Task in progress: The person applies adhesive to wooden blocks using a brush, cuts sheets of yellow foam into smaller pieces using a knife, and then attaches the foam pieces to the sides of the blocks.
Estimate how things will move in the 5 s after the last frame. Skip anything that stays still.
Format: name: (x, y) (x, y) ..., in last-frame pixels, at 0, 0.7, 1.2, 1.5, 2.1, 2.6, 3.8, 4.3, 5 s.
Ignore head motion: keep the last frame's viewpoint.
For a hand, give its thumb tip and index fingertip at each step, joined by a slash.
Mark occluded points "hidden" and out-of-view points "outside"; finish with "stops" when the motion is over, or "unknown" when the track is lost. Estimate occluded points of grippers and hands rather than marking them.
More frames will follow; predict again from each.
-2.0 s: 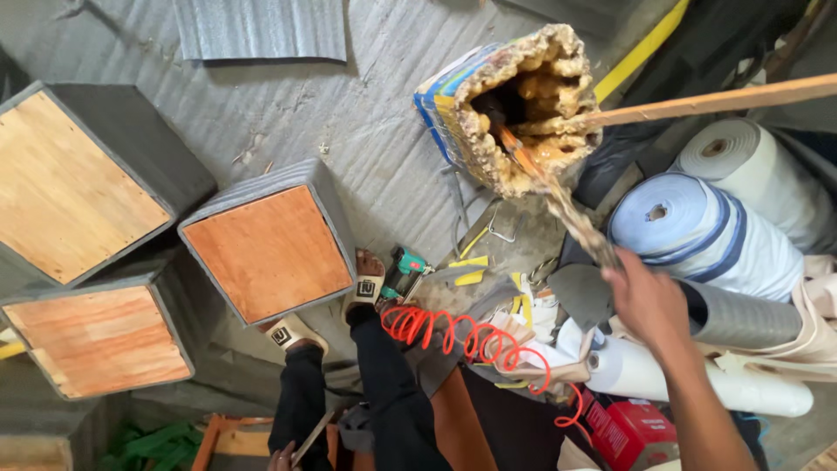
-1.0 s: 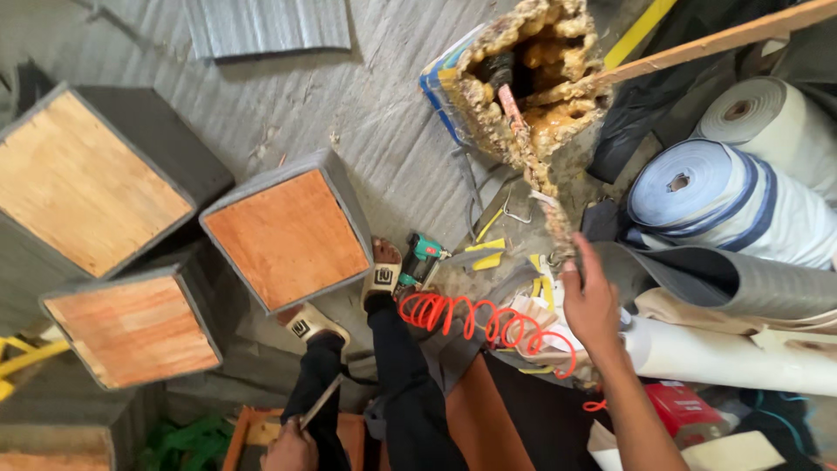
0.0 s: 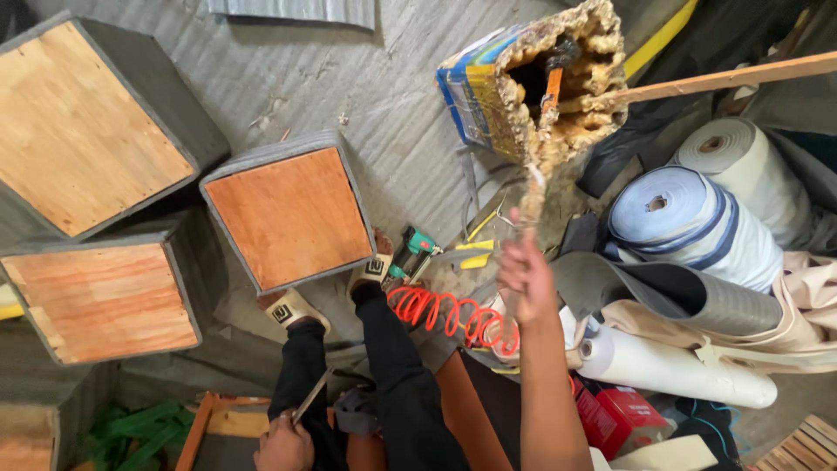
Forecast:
long glue-crusted stick brush: (534, 196) (495, 179) (515, 233) (426, 303) (373, 344) (387, 319) (377, 329) (331, 339) (242, 376)
long thin metal cutting blade: (307, 402) (302, 400) (271, 420) (264, 454) outside (285, 467) (302, 469) outside (291, 467)
left hand: (298, 424)/(293, 414) (295, 417)/(291, 409) (266, 436)/(261, 421) (263, 463)/(257, 444) (279, 470)/(276, 455) (292, 467)/(288, 452) (306, 469)/(302, 455) outside/(295, 457) outside/(286, 457)
right hand: (530, 239)/(515, 217) (493, 218)/(473, 204) (513, 267)/(506, 264) (438, 368)/(444, 354) (386, 385)/(397, 361) (402, 367)/(417, 347) (400, 373)/(408, 347) (361, 393)/(369, 367) (270, 406)/(275, 378)

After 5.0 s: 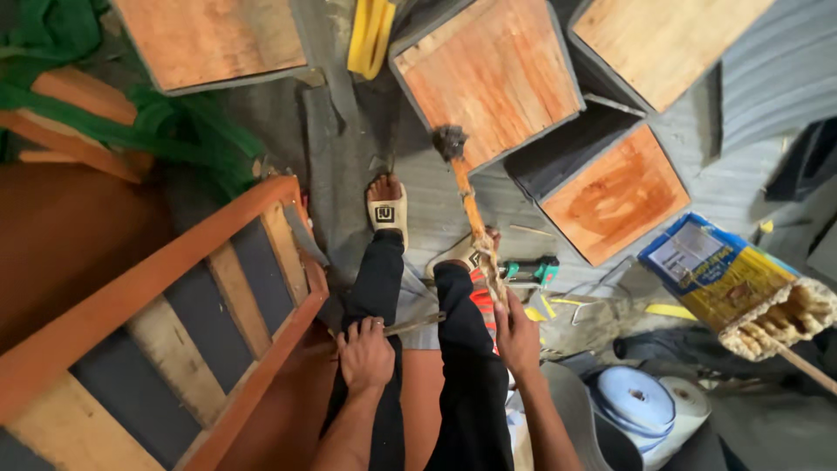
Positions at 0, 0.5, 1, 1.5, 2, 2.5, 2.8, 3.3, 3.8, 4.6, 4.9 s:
long glue-crusted stick brush: (481, 245) (500, 260) (509, 266) (530, 166) (523, 138) (497, 165) (528, 251) (242, 83) (245, 96) (351, 96) (351, 88)
right hand: (497, 293)/(506, 276) (517, 312)/(521, 299) (520, 312)/(504, 324) (548, 226)/(536, 221) (528, 201)/(540, 178) (512, 229)/(522, 207) (530, 311)/(538, 288) (290, 118)/(283, 90) (292, 136)/(293, 123) (379, 165)/(390, 160) (392, 147)/(399, 176)

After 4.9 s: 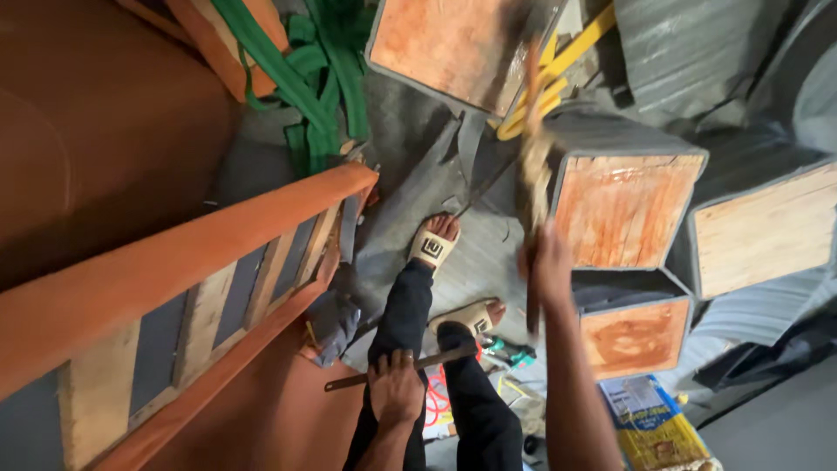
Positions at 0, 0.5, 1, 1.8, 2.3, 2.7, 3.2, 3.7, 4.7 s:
long glue-crusted stick brush: (535, 164) (446, 145) (495, 140) (612, 246) (727, 293) (681, 314) (725, 342) (767, 312) (651, 296)
long thin metal cutting blade: (400, 368) (404, 365) (405, 360) (409, 355) (448, 343) (448, 347) (449, 345) (447, 344) (442, 341)
left hand: (410, 367)/(407, 352) (412, 364)/(409, 349) (411, 359)/(409, 346) (417, 357)/(413, 343) (443, 347)/(439, 334) (444, 353)/(440, 337) (445, 350)/(440, 334) stops
right hand: (544, 230)/(526, 252) (487, 217)/(480, 225) (513, 206)/(490, 229) (617, 317)/(586, 333) (687, 333)/(710, 330) (637, 368)/(674, 350) (670, 373)/(704, 361) (701, 346)/(736, 332) (604, 361)/(636, 351)

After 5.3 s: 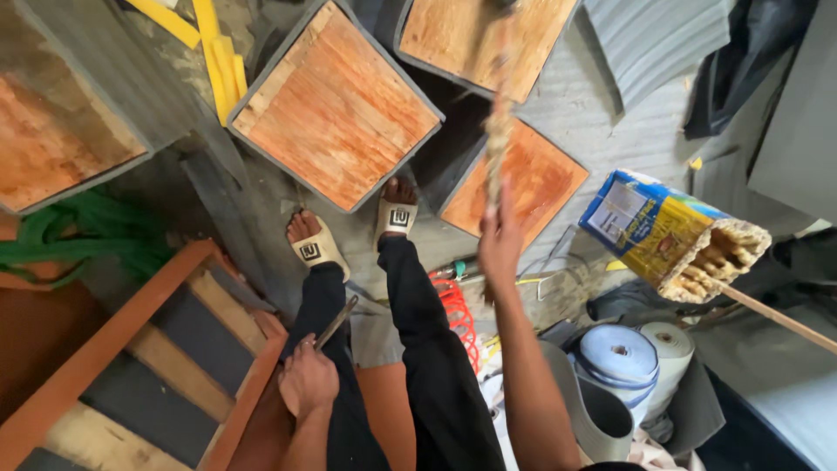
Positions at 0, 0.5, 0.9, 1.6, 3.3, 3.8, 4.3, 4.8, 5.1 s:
long glue-crusted stick brush: (497, 137) (506, 240) (513, 232) (505, 346) (768, 382) (793, 365) (777, 349) (777, 349) hidden
long thin metal cutting blade: (318, 344) (313, 346) (307, 335) (304, 338) (253, 397) outside outside outside outside
left hand: (315, 353)/(309, 337) (312, 351)/(307, 336) (309, 343)/(304, 327) (307, 341)/(304, 321) (241, 419)/(247, 381) outside/(246, 464) outside outside/(239, 448) outside
right hand: (488, 209)/(509, 177) (499, 301)/(503, 285) (512, 307)/(513, 296) (503, 395)/(496, 383) (772, 410)/(755, 400) outside outside/(818, 368) (542, 370)/(532, 342) (518, 335)/(500, 303)

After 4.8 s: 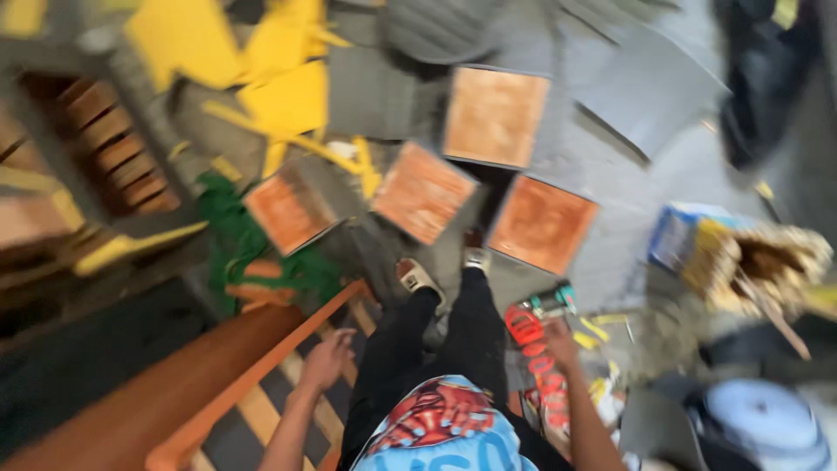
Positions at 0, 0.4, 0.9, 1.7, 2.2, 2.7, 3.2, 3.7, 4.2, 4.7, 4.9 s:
long thin metal cutting blade: (272, 343) (261, 340) (248, 337) (243, 231) (241, 168) (272, 192) (300, 213) (325, 232) (332, 224) stops
notched yellow foam sheet: (183, 37) (183, 37) (183, 37) (183, 37) (263, 58) (110, 161) (161, 179) (248, 191) (284, 205) stops
left hand: (347, 342)/(351, 331) (317, 371)/(327, 373) (253, 350)/(270, 356) (221, 195)/(236, 201) (247, 114)/(256, 117) (130, 133)/(138, 135) (224, 197)/(235, 194) (314, 212)/(322, 211) (325, 220)/(336, 225) stops
right hand: (537, 325)/(536, 311) (473, 269)/(473, 260) (400, 303)/(400, 288) (281, 98)/(293, 99) (245, 46)/(248, 39) (155, 127)/(136, 124) (125, 137)/(107, 128) (231, 212)/(226, 210) (261, 229)/(254, 230) (267, 220)/(259, 222) (267, 220)/(258, 223)

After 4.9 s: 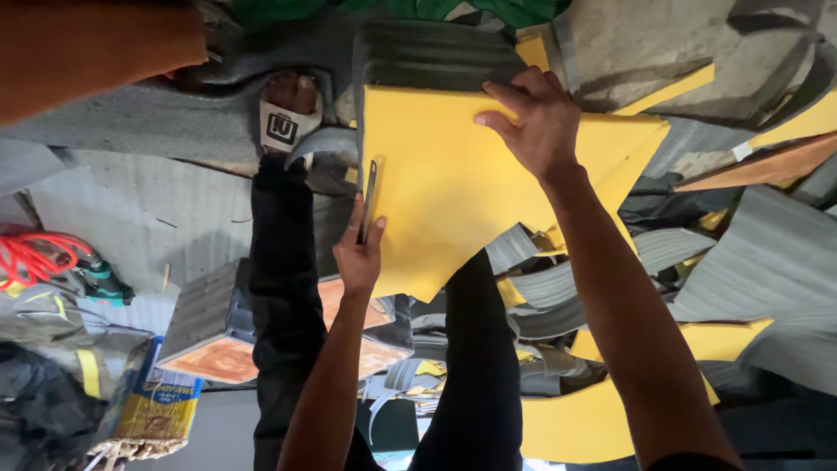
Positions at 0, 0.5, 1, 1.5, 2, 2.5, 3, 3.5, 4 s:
long thin metal cutting blade: (368, 204) (364, 201) (356, 218) (349, 184) (311, 181) (475, 135) (508, 134) (477, 141) (817, 259)
notched yellow foam sheet: (458, 177) (455, 172) (458, 169) (488, 157) (477, 166) (543, 185) (524, 177) (476, 180) (716, 358)
tapered yellow foam sheet: (619, 181) (619, 181) (619, 181) (619, 181) (619, 181) (619, 181) (619, 181) (576, 240) (627, 341)
left hand: (383, 219)/(359, 196) (381, 215)/(355, 200) (380, 210)/(356, 221) (370, 208)/(350, 211) (335, 199)/(321, 201) (514, 136)/(495, 161) (529, 127)/(498, 145) (499, 119)/(473, 140) (801, 274)/(753, 261)
right hand: (476, 121)/(491, 87) (475, 119)/(488, 87) (486, 108)/(501, 87) (494, 206)/(524, 208) (476, 209)/(496, 211) (433, 210)/(428, 201) (533, 228)/(526, 223) (537, 250)/(544, 248) (589, 336)/(585, 330)

